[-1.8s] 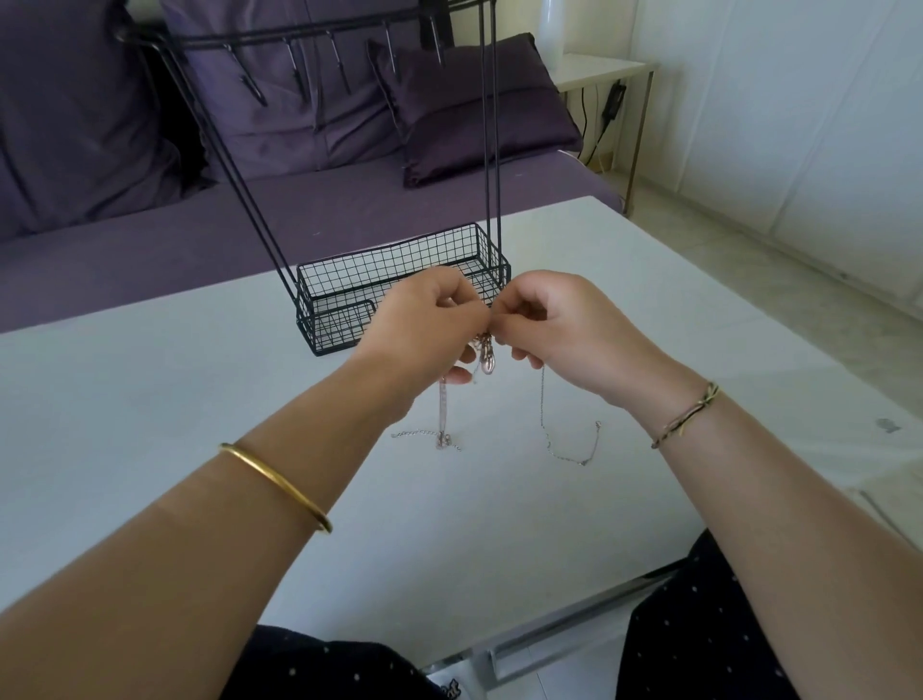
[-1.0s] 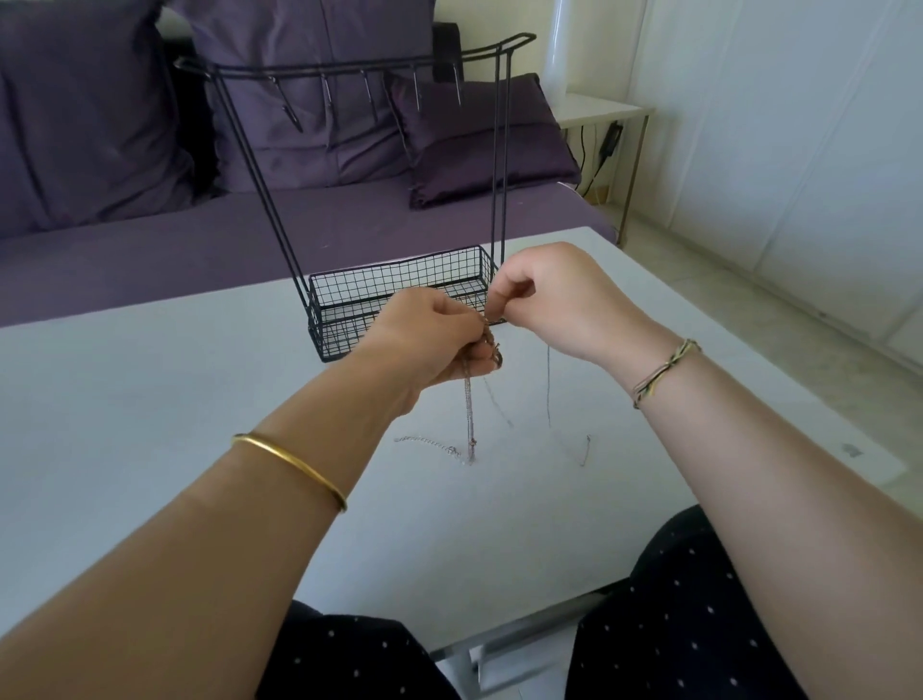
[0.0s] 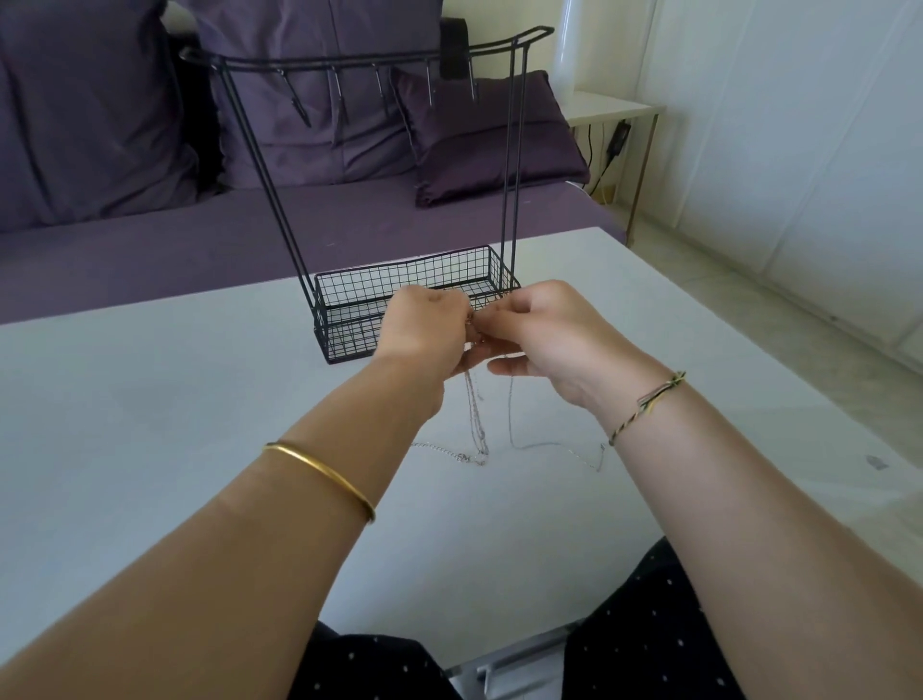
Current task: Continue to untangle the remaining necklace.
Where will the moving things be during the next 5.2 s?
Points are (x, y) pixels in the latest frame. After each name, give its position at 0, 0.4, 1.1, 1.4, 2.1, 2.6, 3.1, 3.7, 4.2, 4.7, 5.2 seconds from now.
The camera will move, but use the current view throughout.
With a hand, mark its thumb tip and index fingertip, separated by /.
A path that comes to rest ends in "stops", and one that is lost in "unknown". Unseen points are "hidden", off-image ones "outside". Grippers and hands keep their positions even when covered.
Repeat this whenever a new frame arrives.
tangled thin chain necklaces with pendants: (475, 361) (474, 355) (487, 346) (479, 354) (507, 355) (514, 354) (503, 360) stops
left hand: (454, 321)/(471, 327) (447, 314)/(462, 330) (467, 339)/(479, 354) (453, 320)/(455, 326) (413, 299)/(428, 308) (407, 259)/(434, 294) (458, 374)/(464, 376) (487, 330)/(488, 333) (490, 331)/(487, 345) (477, 334)/(465, 356) (493, 333)/(502, 337)
right hand: (474, 320)/(472, 336) (478, 325)/(481, 338) (498, 315)/(494, 315) (487, 326)/(487, 325) (522, 330)/(514, 331) (538, 334)/(530, 340) (521, 333)/(516, 339) (497, 334)/(495, 339) (509, 329)/(501, 332) (505, 339)/(499, 339) (503, 332)/(500, 327)

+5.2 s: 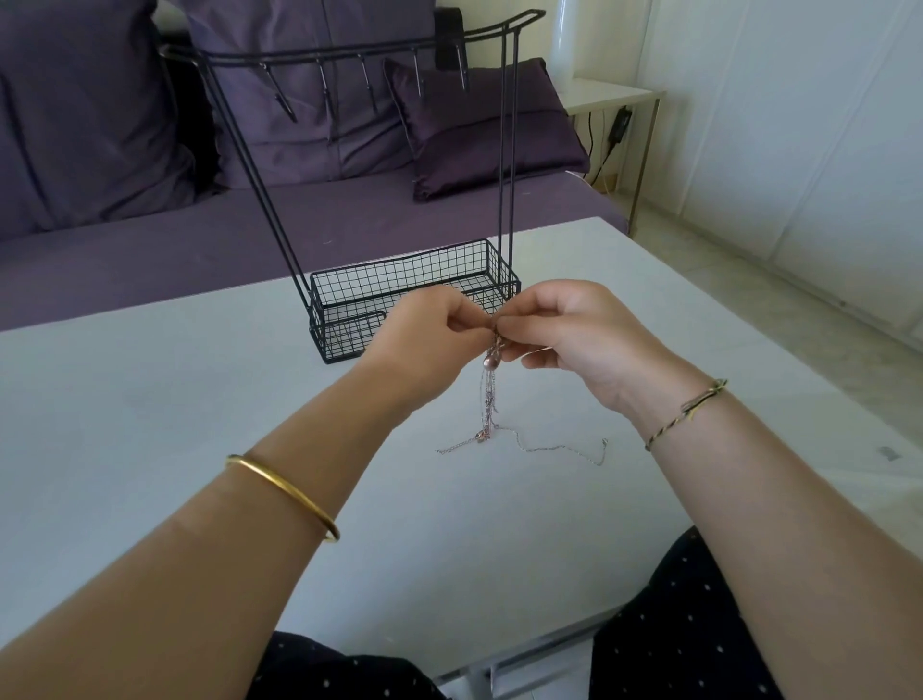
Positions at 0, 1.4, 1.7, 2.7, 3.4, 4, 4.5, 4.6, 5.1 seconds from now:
left hand: (488, 330)/(497, 334) (483, 320)/(483, 324) (491, 313)/(495, 318) (483, 327)/(482, 325) (495, 326)/(489, 333) (499, 339)/(488, 345) (492, 356)/(490, 359) (488, 348)/(482, 346) (485, 358)/(480, 363)
right hand: (498, 328)/(495, 324) (497, 321)/(495, 324) (502, 320)/(499, 322) (502, 327)/(494, 334) (495, 318)/(495, 330) (504, 319)/(502, 335) (501, 325)/(503, 330) (498, 322)/(501, 332) (511, 314)/(509, 325)

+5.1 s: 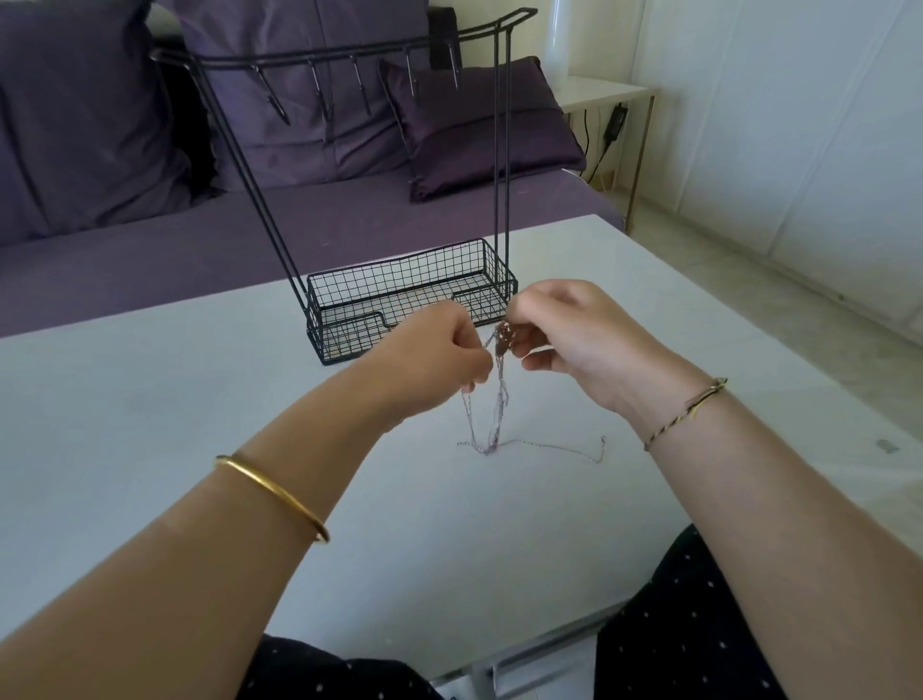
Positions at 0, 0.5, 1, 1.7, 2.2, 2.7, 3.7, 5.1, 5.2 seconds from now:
tangled thin chain necklaces with pendants: (499, 355) (509, 353) (514, 339) (518, 346) (544, 342) (490, 352) (471, 351) (496, 349) (496, 348)
left hand: (482, 358)/(477, 362) (412, 301)/(410, 314) (420, 305)/(439, 362) (437, 404)/(447, 399) (425, 418)/(441, 418) (486, 319)/(489, 315) (460, 321)/(459, 323) (417, 341)/(423, 350) (409, 339)/(417, 360)
right hand: (507, 313)/(506, 324) (536, 324)/(538, 324) (564, 299)/(559, 297) (545, 298)/(539, 296) (537, 294)/(534, 288) (490, 308)/(486, 309) (496, 322)/(485, 309) (519, 300)/(518, 297) (524, 296)/(526, 294)

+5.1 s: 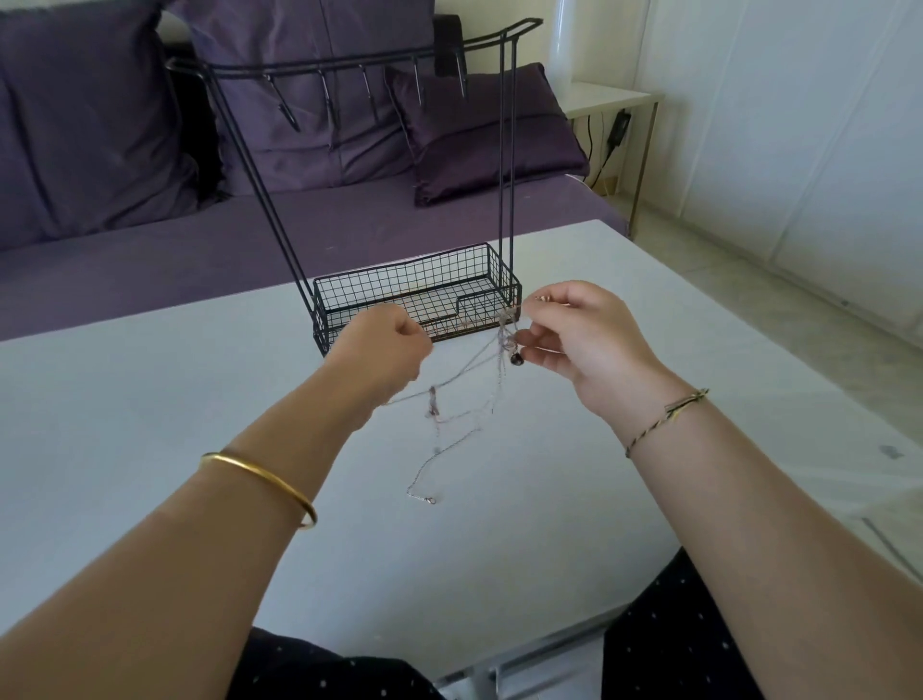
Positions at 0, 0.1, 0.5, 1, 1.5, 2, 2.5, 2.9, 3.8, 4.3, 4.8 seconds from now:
tangled thin chain necklaces with pendants: (500, 352) (500, 351) (513, 350) (499, 361) (500, 363) (487, 361) (492, 372) (505, 371) (511, 354) (503, 348) (514, 350)
left hand: (423, 344)/(428, 353) (415, 343)/(422, 363) (424, 317)/(431, 368) (424, 295)/(450, 374) (431, 276)/(487, 386) (423, 274)/(436, 306) (426, 269)/(472, 325) (414, 268)/(455, 326) (419, 357)/(422, 357) (373, 338)/(392, 336) (426, 346)/(427, 346)
right hand: (523, 305)/(523, 301) (529, 301)/(531, 299) (544, 299)/(542, 297) (536, 327)/(508, 318) (525, 305)/(510, 296) (518, 304)/(506, 311) (495, 287)/(480, 343) (517, 272)/(473, 334) (550, 311)/(520, 334) (539, 317)/(517, 341) (554, 332)/(529, 314)

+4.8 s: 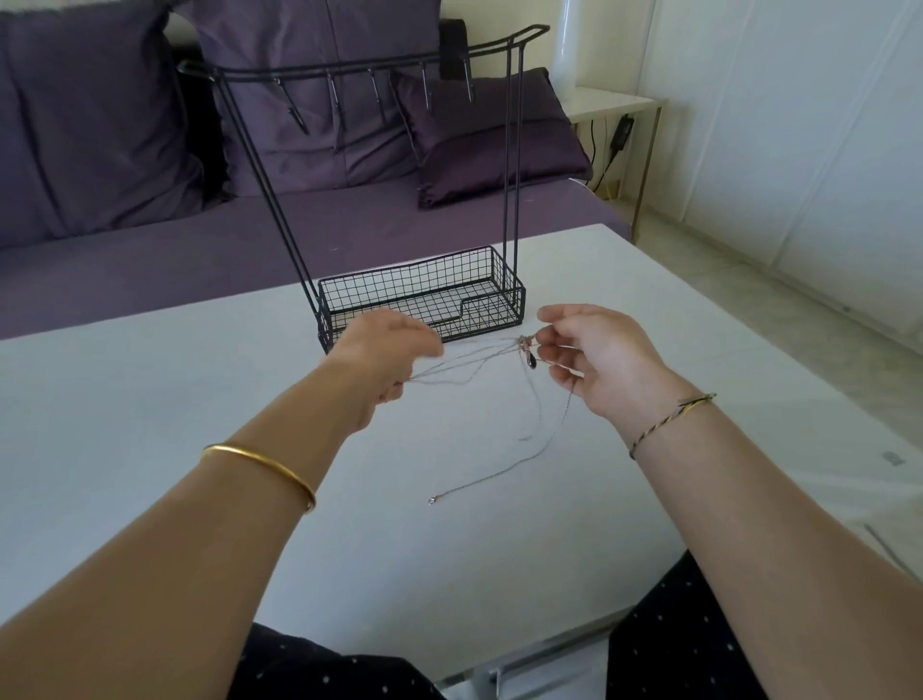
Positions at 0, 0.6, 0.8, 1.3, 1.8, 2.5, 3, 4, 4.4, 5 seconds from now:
tangled thin chain necklaces with pendants: (519, 352) (510, 363) (504, 370) (506, 363) (498, 347) (502, 356) (502, 359) (498, 368) (498, 368) (476, 374)
left hand: (431, 348)/(432, 347) (410, 314)/(422, 326) (406, 327)/(420, 340) (473, 393)/(481, 375) (479, 338)/(476, 339) (483, 326)/(483, 332) (466, 318)/(468, 322) (472, 321)/(480, 319) (491, 329)/(488, 329) (470, 330)/(474, 336)
right hand: (558, 335)/(534, 317) (540, 342)/(519, 346) (534, 341)/(517, 351) (519, 327)/(490, 326) (516, 314)/(496, 317) (512, 294)/(506, 305) (514, 311)/(504, 316) (505, 312)/(501, 319) (507, 305)/(503, 312) (509, 316)/(499, 322)

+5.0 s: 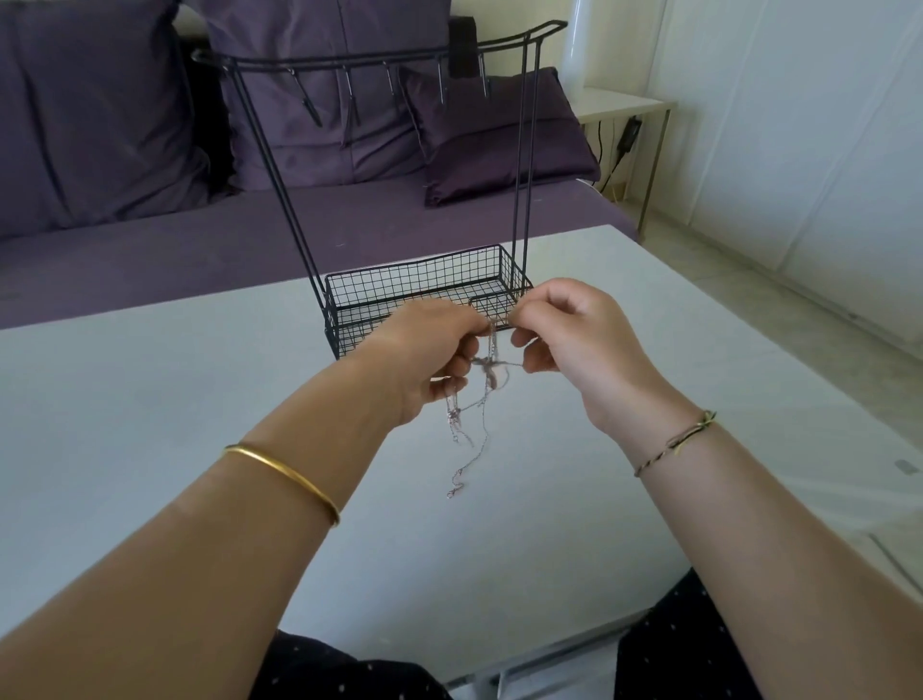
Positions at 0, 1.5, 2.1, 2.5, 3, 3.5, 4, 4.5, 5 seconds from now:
tangled thin chain necklaces with pendants: (487, 372) (491, 372) (489, 369) (488, 366) (482, 382) (499, 377) (484, 382) (499, 378) (509, 391)
left hand: (482, 328)/(486, 334) (506, 333)/(504, 341) (488, 321)/(494, 328) (483, 318)/(488, 332) (504, 347)/(503, 356) (493, 342)/(504, 353) (471, 312)/(485, 328) (471, 334)/(489, 344) (527, 365)/(531, 377)
right hand: (521, 315)/(512, 321) (511, 300)/(511, 329) (480, 328)/(506, 346) (490, 330)/(498, 345) (552, 306)/(548, 326) (556, 302)/(559, 306) (556, 315)/(563, 326) (566, 296)/(558, 299) (577, 298)/(564, 304)

